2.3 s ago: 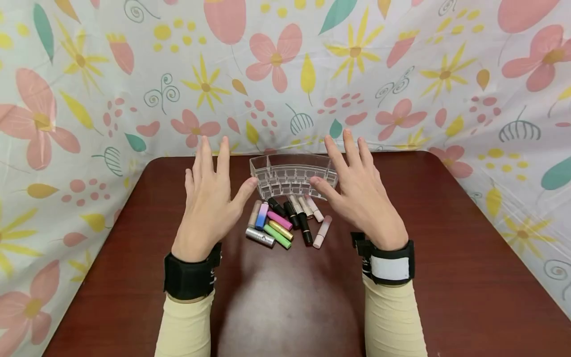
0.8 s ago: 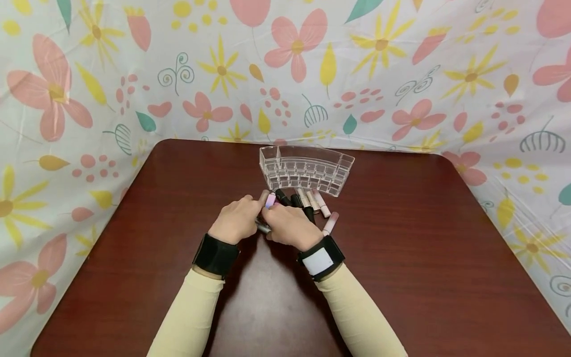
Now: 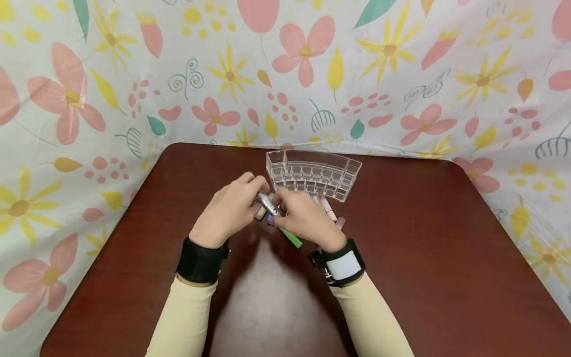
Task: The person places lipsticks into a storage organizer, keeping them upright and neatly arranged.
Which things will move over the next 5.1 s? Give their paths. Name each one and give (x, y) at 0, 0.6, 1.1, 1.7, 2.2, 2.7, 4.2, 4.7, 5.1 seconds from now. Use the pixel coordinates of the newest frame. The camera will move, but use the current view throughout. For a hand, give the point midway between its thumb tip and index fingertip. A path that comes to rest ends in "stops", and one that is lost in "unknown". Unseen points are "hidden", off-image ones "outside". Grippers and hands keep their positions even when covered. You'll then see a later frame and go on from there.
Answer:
silver lipstick: (269, 205) (295, 176) (302, 184) (300, 183) (300, 183) (300, 184) (294, 181) (283, 175) (287, 173)
left hand: (271, 199) (307, 175) (311, 179) (313, 180) (312, 178) (312, 181) (307, 179) (288, 169) (289, 171)
right hand: (282, 213) (302, 179) (313, 169) (309, 167) (312, 165) (312, 163) (304, 167) (295, 163) (299, 165)

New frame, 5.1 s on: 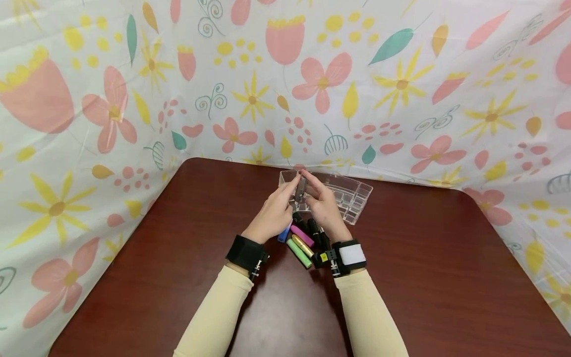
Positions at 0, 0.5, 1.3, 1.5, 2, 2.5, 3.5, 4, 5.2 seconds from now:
left hand: (303, 189) (298, 200) (293, 195) (293, 196) (294, 197) (294, 197) (310, 189) (312, 194) (286, 215)
right hand: (312, 183) (302, 182) (301, 187) (301, 190) (301, 189) (306, 186) (352, 185) (359, 186) (317, 201)

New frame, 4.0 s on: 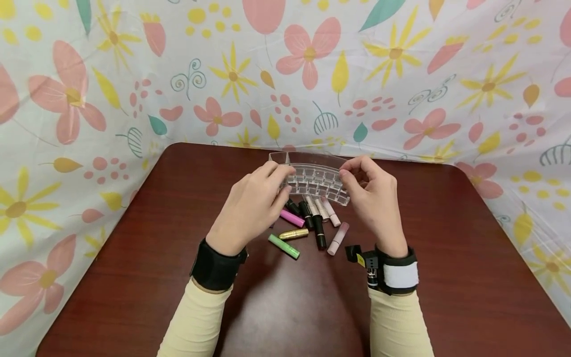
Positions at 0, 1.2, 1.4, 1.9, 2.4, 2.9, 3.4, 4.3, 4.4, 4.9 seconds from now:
beige lipstick: (255, 213) (255, 213) (255, 213) (258, 209) (256, 209) (255, 198) (267, 179) (266, 192) (264, 191) (279, 191)
left hand: (299, 180) (274, 202) (273, 205) (270, 214) (269, 217) (266, 204) (281, 180) (307, 185) (307, 183) (310, 187)
right hand: (349, 170) (306, 187) (288, 193) (274, 198) (273, 203) (277, 193) (299, 176) (325, 188) (323, 188) (330, 187)

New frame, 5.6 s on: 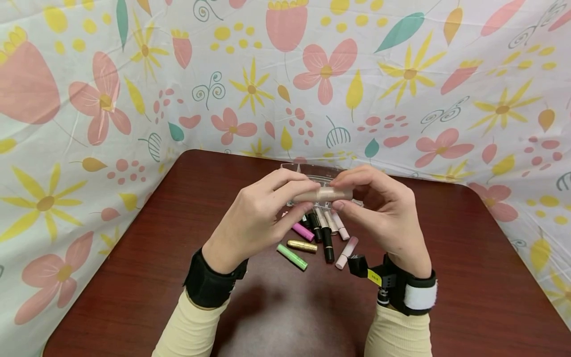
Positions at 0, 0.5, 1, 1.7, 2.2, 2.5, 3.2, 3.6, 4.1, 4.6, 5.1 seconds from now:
beige lipstick: (323, 194) (329, 195) (319, 193) (308, 190) (321, 186) (322, 187) (310, 189) (304, 186) stops
left hand: (325, 197) (332, 203) (330, 191) (320, 188) (303, 190) (305, 194) (299, 198) stops
right hand: (344, 197) (351, 186) (335, 177) (314, 176) (327, 173) (328, 175) (318, 178) (313, 176) (310, 179) stops

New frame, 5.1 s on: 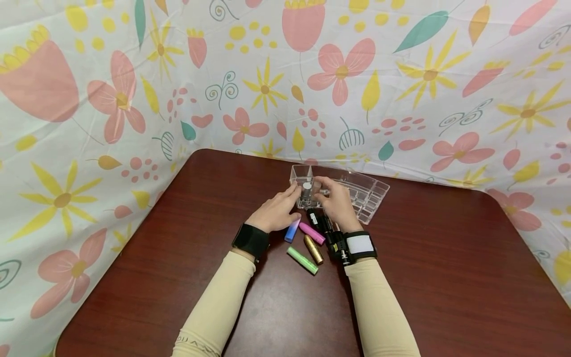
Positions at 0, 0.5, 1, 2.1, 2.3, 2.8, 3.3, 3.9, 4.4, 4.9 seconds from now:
blue and pink gradient lipstick: (292, 229) (292, 229) (292, 229) (296, 224) (296, 224) (297, 224) (297, 223) (307, 199) (325, 193) (331, 197)
left hand: (310, 200) (308, 200) (313, 207) (302, 230) (301, 230) (301, 234) (300, 233) (305, 200) (328, 191) (334, 195)
right hand: (323, 186) (331, 179) (336, 174) (309, 210) (307, 215) (305, 224) (306, 224) (324, 202) (351, 197) (357, 206)

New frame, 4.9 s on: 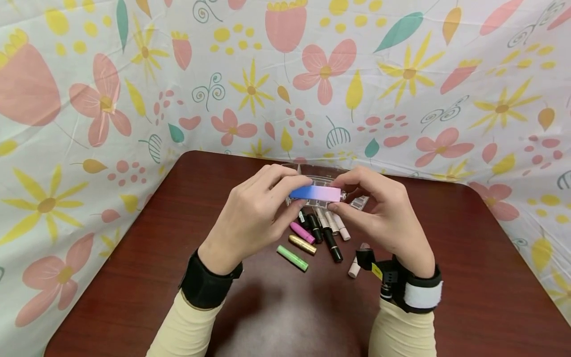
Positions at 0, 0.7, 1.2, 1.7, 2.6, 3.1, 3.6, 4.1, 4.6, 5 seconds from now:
blue and pink gradient lipstick: (316, 193) (318, 189) (324, 197) (311, 193) (306, 193) (315, 184) (331, 186) (319, 189) (316, 192) (314, 195)
left hand: (316, 191) (318, 192) (335, 198) (325, 191) (320, 187) (321, 189) (313, 204) (303, 205) (303, 212) (302, 216)
right hand: (339, 201) (343, 190) (343, 176) (322, 180) (315, 177) (323, 171) (340, 177) (331, 182) (325, 184) (323, 187)

